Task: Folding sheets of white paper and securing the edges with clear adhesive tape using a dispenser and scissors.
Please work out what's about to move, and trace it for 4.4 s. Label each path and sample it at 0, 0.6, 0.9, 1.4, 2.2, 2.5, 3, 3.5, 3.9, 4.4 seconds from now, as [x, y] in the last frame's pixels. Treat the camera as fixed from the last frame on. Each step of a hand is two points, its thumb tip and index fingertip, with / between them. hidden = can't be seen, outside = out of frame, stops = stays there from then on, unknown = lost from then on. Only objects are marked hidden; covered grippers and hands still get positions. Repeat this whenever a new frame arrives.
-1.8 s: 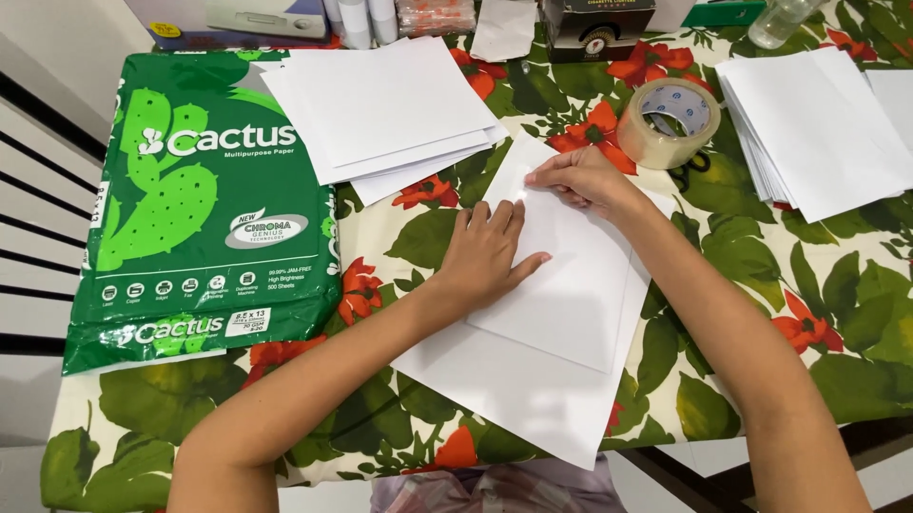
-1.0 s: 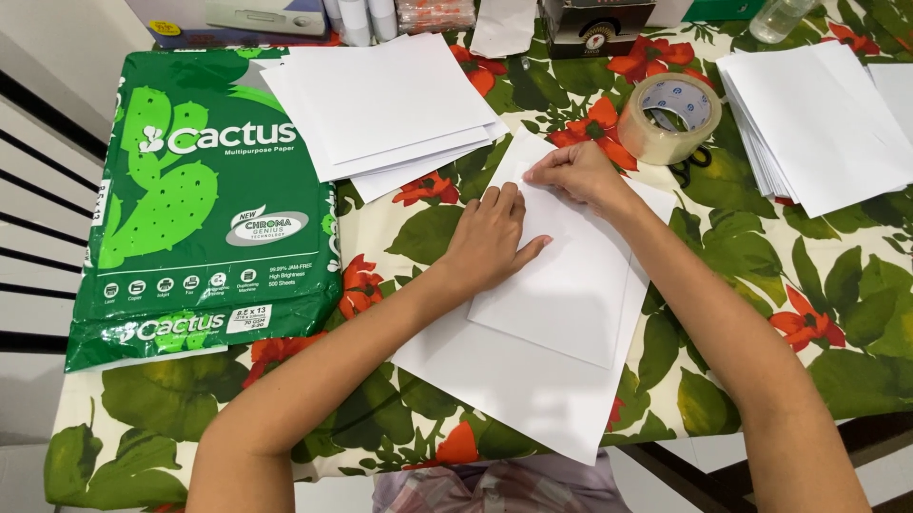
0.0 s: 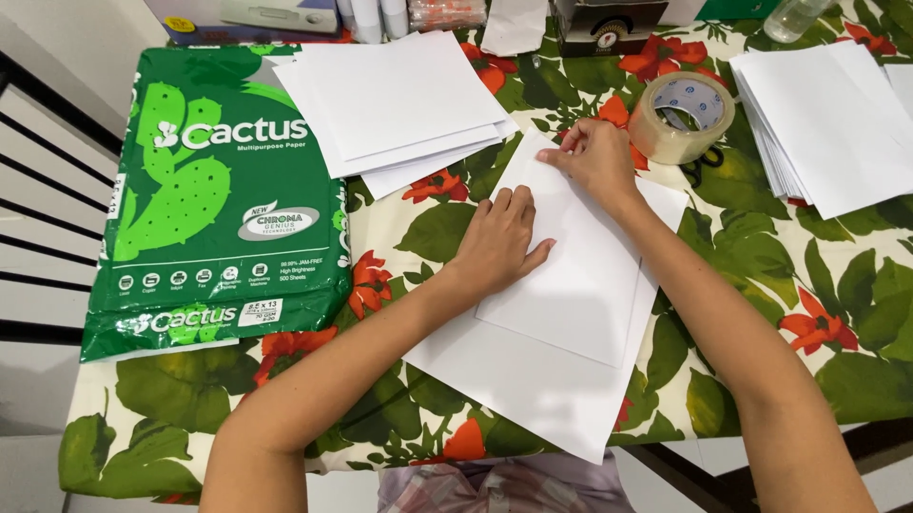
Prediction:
folded white paper: [562, 271] [563, 266] [564, 242] [594, 163] [406, 92] [403, 94] stops
folded white paper: [830, 125] [830, 125] [830, 125] [830, 125] [830, 125] [830, 125] [830, 125] [866, 117] outside [512, 235]
large white paper sheet: [539, 313] [539, 313] [539, 313] [539, 313] [539, 313] [539, 313] [578, 293] [606, 264] [617, 269] [541, 281]
left hand: [550, 243]/[526, 210] [542, 237]/[532, 180] [535, 210]/[517, 161] [512, 194]/[509, 173] [352, 88]/[316, 55] [340, 110]/[298, 47] [527, 272]/[503, 215] [546, 271]/[564, 226] [597, 256]/[599, 228] [466, 222]/[474, 209]
right hand: [543, 158]/[564, 153] [549, 177]/[552, 164] [572, 165]/[577, 122] [681, 96]/[700, 67] [621, 179]/[621, 161] [607, 200]/[606, 180] [761, 110]/[763, 98] [797, 144]/[813, 129] outside [572, 274]/[547, 264]

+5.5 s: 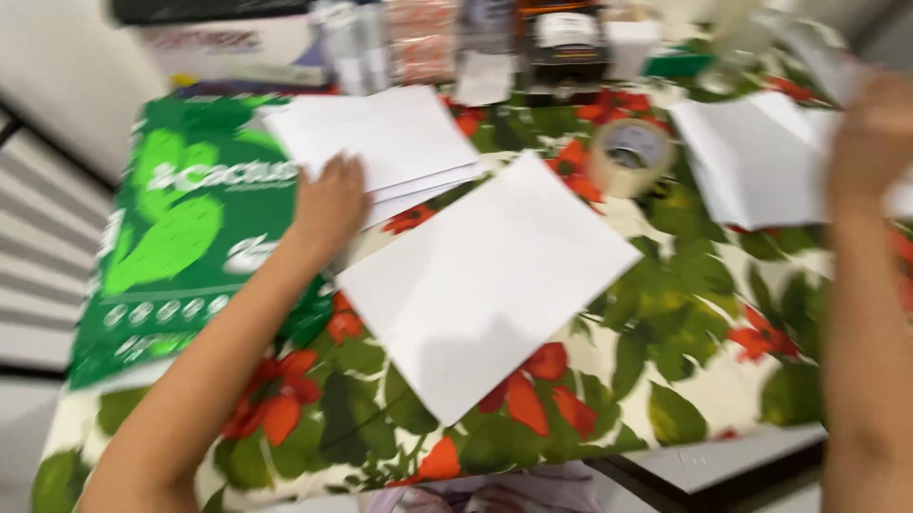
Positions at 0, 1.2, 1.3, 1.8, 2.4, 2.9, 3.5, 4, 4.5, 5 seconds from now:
folded white paper: [820, 60] outside outside outside hidden hidden hidden hidden hidden hidden
folded white paper: [756, 157] [756, 157] [794, 152] [520, 198] [497, 272] [504, 254] [506, 276] [496, 275] stops
left hand: [367, 195]/[358, 158] [384, 194]/[380, 164] [385, 195]/[380, 167] [495, 269]/[492, 244] [466, 307]/[440, 256] [446, 236]/[424, 188] [448, 241]/[451, 225] [433, 240]/[440, 227] [449, 248]/[462, 224] [466, 256]/[464, 225]
right hand: [871, 71]/[866, 91] [737, 157]/[762, 165] [705, 168]/[741, 184] [630, 134]/[559, 183] [556, 258]/[549, 228] [564, 259]/[556, 231] [509, 226]/[487, 196] [489, 226]/[475, 212] [495, 227]/[480, 226] [499, 225]/[479, 227]

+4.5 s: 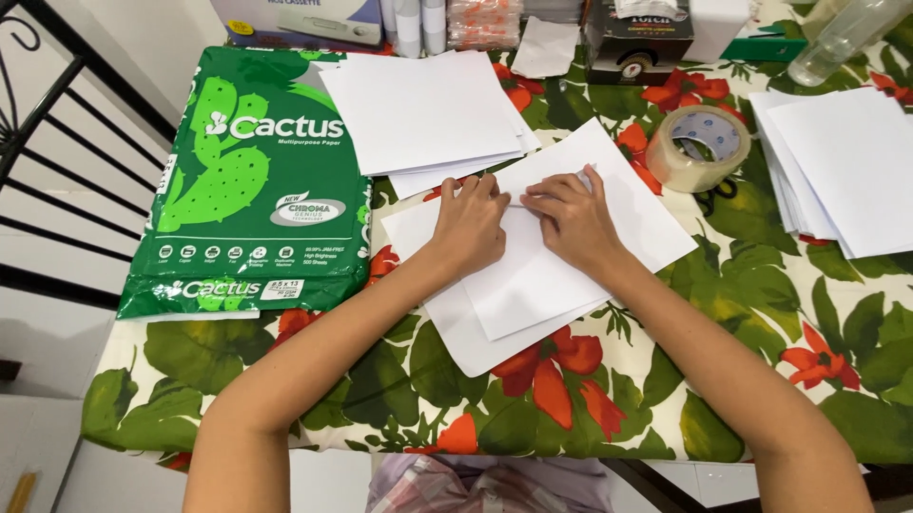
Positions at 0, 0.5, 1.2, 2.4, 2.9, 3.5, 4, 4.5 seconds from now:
left hand: [489, 226]/[505, 203] [506, 237]/[508, 204] [530, 253]/[511, 208] [488, 220]/[502, 198] [454, 221]/[464, 214] [440, 226]/[458, 217] [441, 245]/[458, 228] [439, 247]/[458, 228]
right hand: [541, 210]/[525, 206] [545, 208]/[523, 208] [549, 202]/[524, 169] [555, 226]/[526, 178] [550, 226]/[511, 202] [545, 224]/[505, 210] [544, 223]/[506, 210] [518, 241]/[468, 221]

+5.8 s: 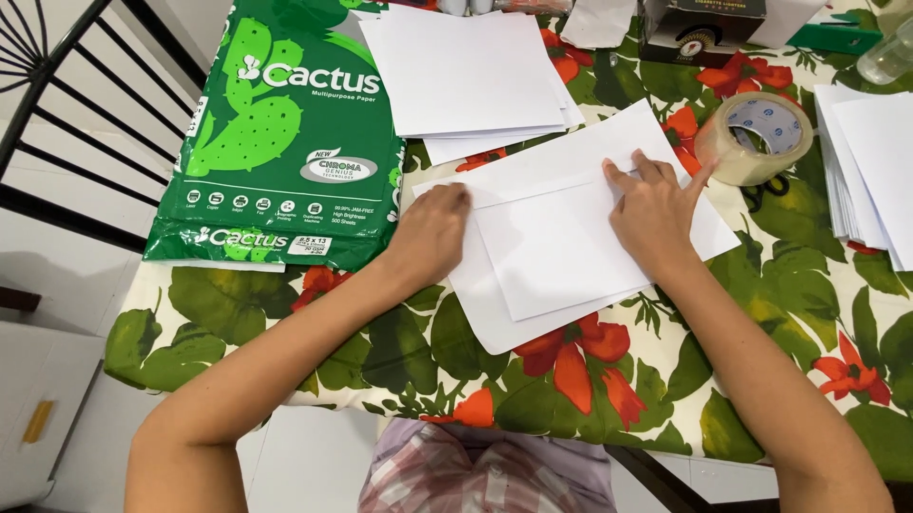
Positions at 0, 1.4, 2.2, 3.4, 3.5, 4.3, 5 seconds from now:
folded white paper: [571, 239] [570, 224] [594, 210] [593, 209] [602, 216] [595, 239] [597, 250]
roll of clear tape: [755, 138] [755, 138] [755, 138] [755, 138] [755, 138] [754, 137] [674, 104]
left hand: [456, 215]/[468, 204] [500, 216]/[463, 142] [554, 159]/[563, 139] [470, 179]/[474, 169] [481, 198]/[486, 186] [490, 236]/[508, 201] [592, 179]/[583, 102]
right hand: [630, 192]/[606, 173] [547, 170]/[546, 146] [577, 149]/[580, 148] [674, 112]/[674, 101] [678, 111]/[678, 100] [739, 178]/[765, 120] [669, 172]/[698, 133]

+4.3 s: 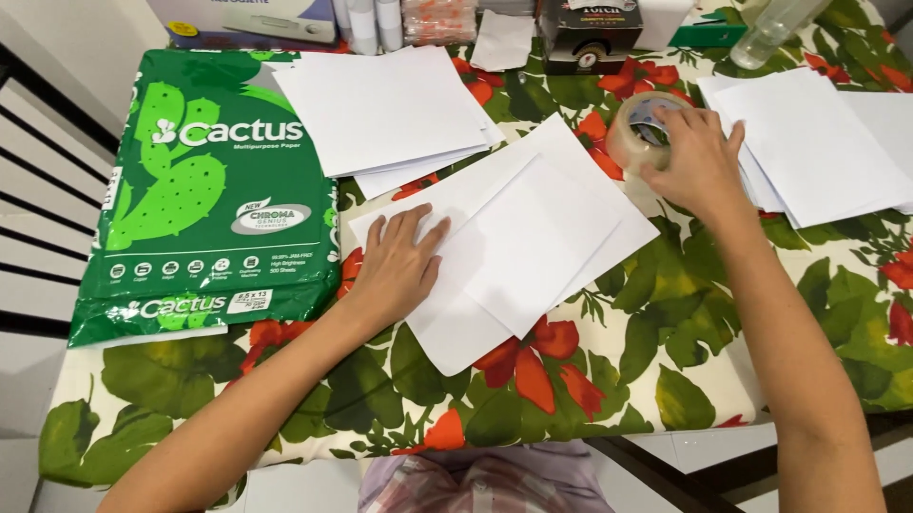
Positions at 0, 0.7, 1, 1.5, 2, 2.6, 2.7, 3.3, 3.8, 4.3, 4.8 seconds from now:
roll of clear tape: [649, 133] [567, 116] [550, 143] [552, 148] [545, 160] [536, 170] [534, 180] [552, 197] stops
black-handled scissors: [667, 154] [667, 154] [667, 154] [667, 154] [667, 154] [667, 154] [667, 154] [667, 154] [667, 154] [672, 155] [742, 128]
left hand: [432, 259]/[444, 223] [506, 194]/[485, 126] [543, 178]/[513, 84] [542, 183]/[522, 129] [505, 152]/[505, 148] [520, 158]/[510, 148] [525, 160]/[520, 154] [574, 125]/[570, 118] [580, 104]/[581, 108] [576, 109]/[574, 115] [576, 110]/[574, 114]
right hand: [646, 170]/[656, 116] [579, 176]/[596, 138] [568, 202]/[580, 166] [564, 210]/[576, 177] [550, 218]/[565, 190] [542, 212]/[550, 179] [540, 218]/[551, 185] [560, 188]/[559, 175] [649, 154]/[648, 142] [678, 188]/[691, 187] [747, 180]/[728, 120]

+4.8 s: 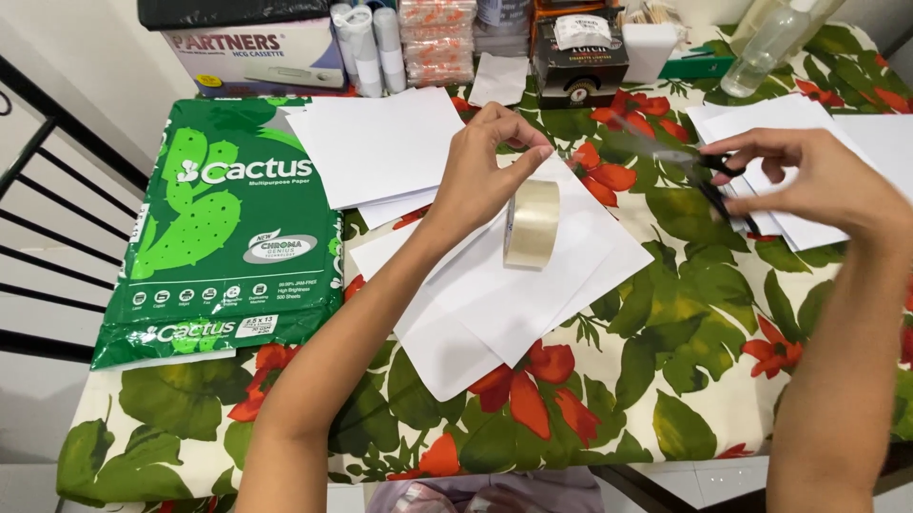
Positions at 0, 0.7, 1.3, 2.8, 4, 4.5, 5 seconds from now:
black-handled scissors: [695, 162] [629, 165] [628, 169] [639, 163] [649, 164] [634, 160] [626, 161]
left hand: [548, 147]/[548, 150] [548, 146]/[543, 156] [550, 146]/[546, 156] [536, 161]/[532, 115] [538, 147]/[527, 107] stops
right hand: [726, 208]/[703, 151] [677, 200]/[644, 153] [680, 199]/[650, 155] [681, 188]/[657, 147] [693, 207]/[663, 150] [669, 196]/[644, 148] [666, 192]/[636, 147]

